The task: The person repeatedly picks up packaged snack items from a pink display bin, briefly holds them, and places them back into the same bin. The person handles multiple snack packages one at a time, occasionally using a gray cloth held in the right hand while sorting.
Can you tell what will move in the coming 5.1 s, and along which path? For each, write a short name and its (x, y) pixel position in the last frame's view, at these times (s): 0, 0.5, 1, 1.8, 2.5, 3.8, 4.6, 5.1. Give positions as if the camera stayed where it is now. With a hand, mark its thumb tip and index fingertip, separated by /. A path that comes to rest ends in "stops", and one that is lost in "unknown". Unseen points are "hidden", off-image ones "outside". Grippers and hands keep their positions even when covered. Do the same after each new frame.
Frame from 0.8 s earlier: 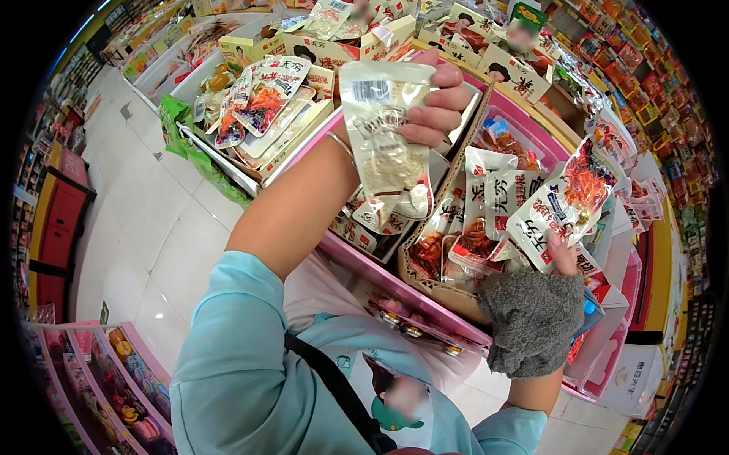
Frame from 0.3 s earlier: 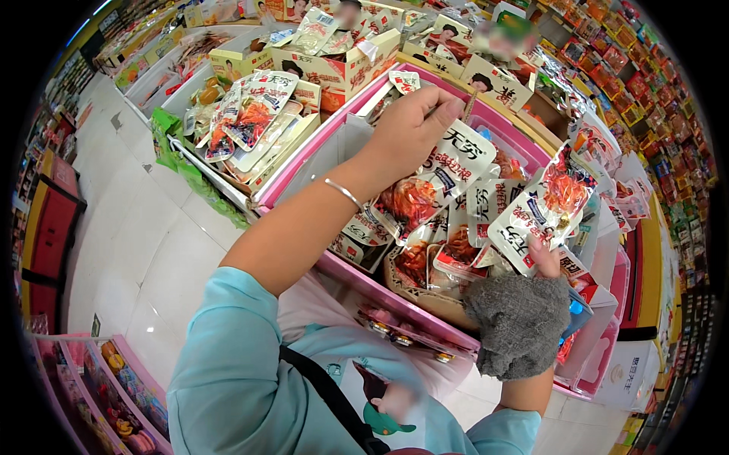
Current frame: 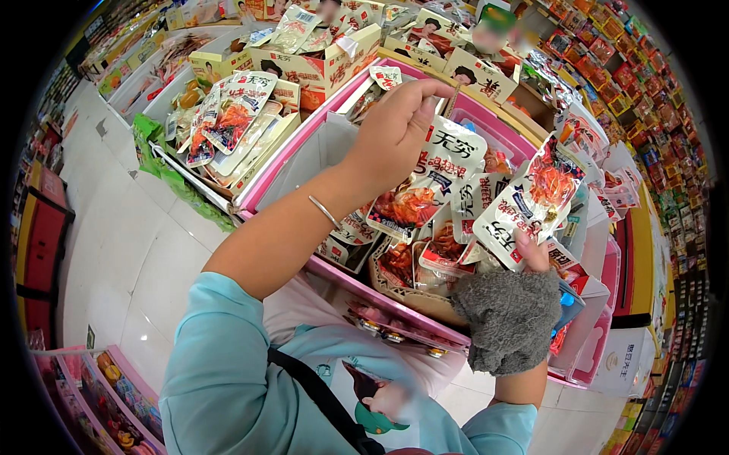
white chicken snack packet: (428, 180) (429, 181) (427, 180) (513, 222) (495, 227) (525, 207) (506, 214) (492, 208)
white chicken snack packet: (531, 202) (530, 202) (530, 202) hidden hidden (435, 271) stops
left hand: (434, 102)/(445, 94) (433, 105)/(444, 98) (436, 110)/(444, 100) (538, 162)/(540, 137) (528, 176)/(523, 142) (505, 206)/(469, 134) (464, 253)/(477, 186) (445, 213)/(457, 173)
right hand: (515, 235)/(516, 203) (515, 236)/(516, 204) (513, 236)/(515, 198) (507, 229)/(511, 190) (522, 244)/(507, 201) (510, 231)/(501, 195) (504, 244)/(507, 212) (498, 217)/(482, 198)

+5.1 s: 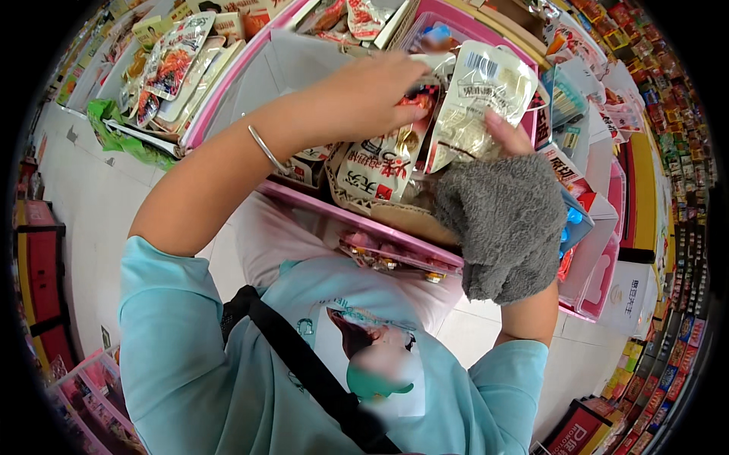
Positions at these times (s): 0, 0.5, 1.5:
white chicken snack packet: (478, 105) (483, 111) (492, 95)
left hand: (420, 110)/(429, 65) (331, 254)/(344, 251) (395, 77)/(400, 61)

